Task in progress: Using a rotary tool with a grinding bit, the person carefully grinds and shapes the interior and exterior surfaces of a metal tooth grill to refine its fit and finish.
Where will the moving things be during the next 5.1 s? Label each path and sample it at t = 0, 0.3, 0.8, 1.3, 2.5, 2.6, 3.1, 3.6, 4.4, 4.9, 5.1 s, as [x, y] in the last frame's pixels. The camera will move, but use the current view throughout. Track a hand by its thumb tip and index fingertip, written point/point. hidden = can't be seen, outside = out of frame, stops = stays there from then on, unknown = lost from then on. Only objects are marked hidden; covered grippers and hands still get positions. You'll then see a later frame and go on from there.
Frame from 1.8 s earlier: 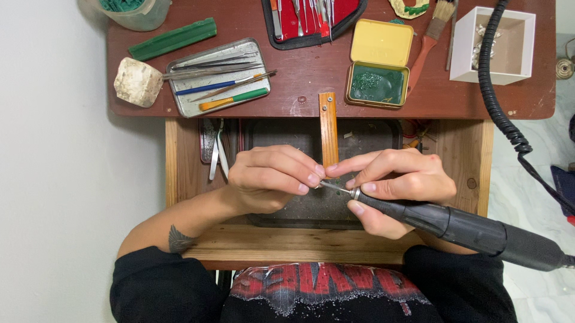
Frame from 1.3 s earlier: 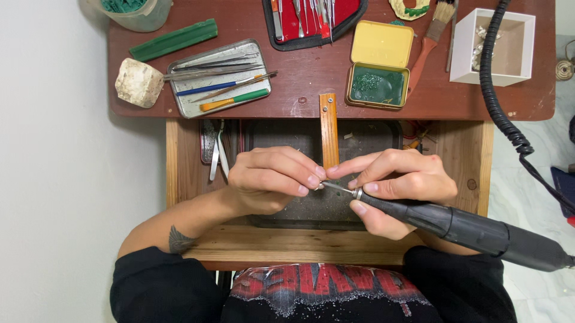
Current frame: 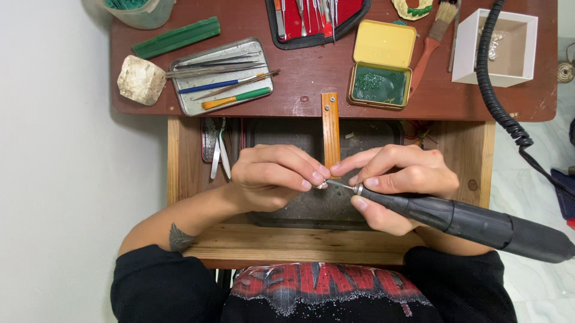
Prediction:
black rotary tool: [461, 220] [464, 215] [475, 197] [474, 200] [469, 213] [469, 210] [464, 205] [462, 210] stops
silver metal tooth grill: [322, 185] [323, 185] [321, 184] [318, 156] [326, 168] [326, 168] [326, 173] [327, 174] stops
left hand: [311, 183]/[309, 187] [311, 182]/[309, 187] [311, 183]/[310, 185] [317, 172]/[320, 169] [324, 184]/[323, 157] [325, 185]/[324, 158] [326, 190]/[323, 162] [326, 191]/[323, 163] stops
right hand: [353, 197]/[375, 190] [355, 196]/[376, 189] [370, 190]/[388, 179] [368, 188]/[386, 175] [368, 184]/[387, 176] [367, 184]/[386, 174] [361, 181]/[380, 173] [358, 184]/[377, 177] [358, 185]/[378, 178] [360, 187]/[379, 179] [360, 189]/[379, 182]

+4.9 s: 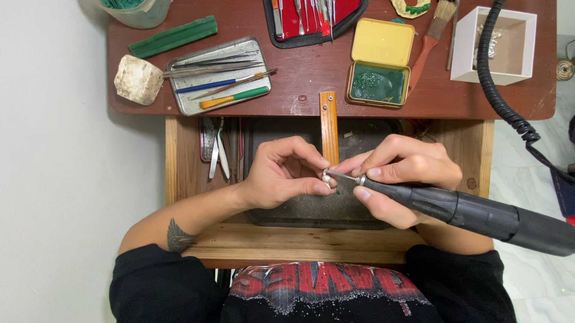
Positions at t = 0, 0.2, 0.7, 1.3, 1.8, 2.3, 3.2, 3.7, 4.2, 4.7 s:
black rotary tool: [463, 210] [463, 211] [468, 196] [466, 189] [467, 190] [467, 189] [466, 204] [467, 195] [474, 199] [472, 200]
left hand: [324, 194]/[322, 168] [326, 195]/[322, 168] [325, 196]/[319, 169] [324, 196]/[323, 170] [326, 197]/[324, 171] [326, 198]/[326, 172] [326, 200]/[322, 175] [324, 200]/[320, 173] [327, 191]/[316, 169] [323, 196]/[313, 177]
right hand: [358, 187]/[377, 179] [358, 189]/[377, 182] [363, 182]/[382, 174] [360, 182]/[377, 170] [362, 183]/[377, 172] [361, 185]/[376, 174] [360, 187]/[379, 182] [362, 183]/[378, 172] [371, 181]/[387, 169] [368, 193]/[385, 180]

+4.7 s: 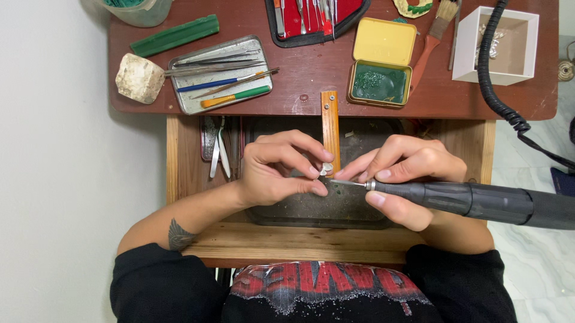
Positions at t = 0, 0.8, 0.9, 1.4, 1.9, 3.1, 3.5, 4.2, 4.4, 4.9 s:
black rotary tool: [474, 200] [455, 207] [455, 208] [455, 205] [454, 210] [456, 197] stops
silver metal tooth grill: [326, 169] [319, 175] [319, 176] [319, 176] [316, 175] [321, 177] stops
right hand: [369, 192]/[387, 180] [351, 192]/[372, 188] [352, 195]/[373, 190] [350, 193]/[371, 189] [349, 195]/[370, 190] [351, 189]/[369, 180] [351, 189]/[367, 179] [352, 192]/[367, 185] stops

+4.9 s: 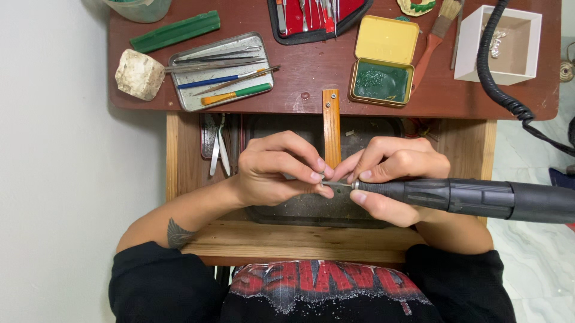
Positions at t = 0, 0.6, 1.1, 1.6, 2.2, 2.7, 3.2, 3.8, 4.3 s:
black rotary tool: [458, 196] [459, 197] [458, 197] [452, 211] [447, 216] [443, 217] [480, 194] [464, 214] [454, 220]
left hand: [329, 194]/[317, 181] [328, 193]/[317, 181] [328, 192]/[318, 183] [325, 188]/[313, 185] [323, 181]/[321, 180] [320, 176]/[316, 175] [329, 185]/[324, 175] stops
right hand: [353, 187]/[369, 182] [354, 190]/[371, 185] [353, 190]/[370, 184] [349, 191]/[367, 186] [346, 188]/[365, 183] [345, 187]/[367, 185] [371, 182]/[388, 170] [358, 192]/[377, 184] [352, 190]/[372, 186]

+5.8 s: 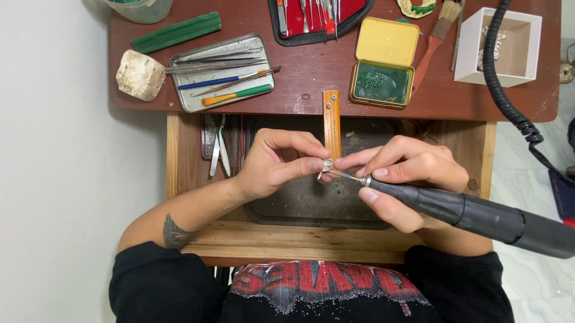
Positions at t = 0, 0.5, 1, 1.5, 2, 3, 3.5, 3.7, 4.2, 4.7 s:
black rotary tool: [467, 213] [457, 210] [460, 206] [470, 192] [460, 196] [458, 203] [454, 207] [453, 208] [459, 206] [457, 194]
right hand: [364, 188]/[381, 177] [352, 187]/[371, 178] [355, 185]/[375, 178] [364, 185]/[381, 172] [355, 182]/[375, 175] [351, 184]/[374, 178] [349, 185]/[371, 179] [350, 185]/[371, 178] [353, 185]/[373, 178] [354, 182]/[374, 176]

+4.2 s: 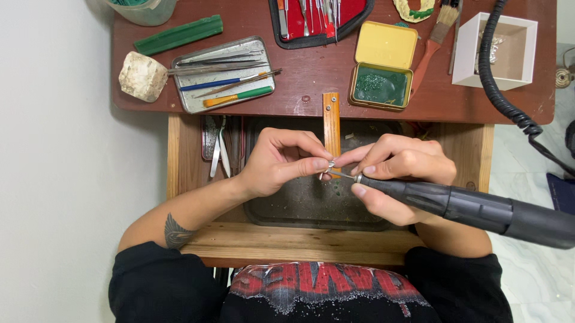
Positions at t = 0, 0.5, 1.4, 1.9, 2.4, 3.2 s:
black rotary tool: [457, 205] [455, 194] [457, 198] [473, 192] [466, 216] [464, 216]
silver metal tooth grill: [328, 168] [327, 168] [328, 167] [328, 162] [321, 183] [325, 183]
left hand: [323, 165]/[328, 160] [324, 165]/[327, 160] [325, 166]/[329, 160] [326, 169]/[326, 155] [312, 180]/[312, 183] [317, 184]/[318, 184]
right hand: [353, 185]/[373, 178] [354, 182]/[374, 176] [355, 182]/[376, 177] [368, 179]/[386, 166] [363, 198]/[382, 186] [359, 199]/[377, 188]

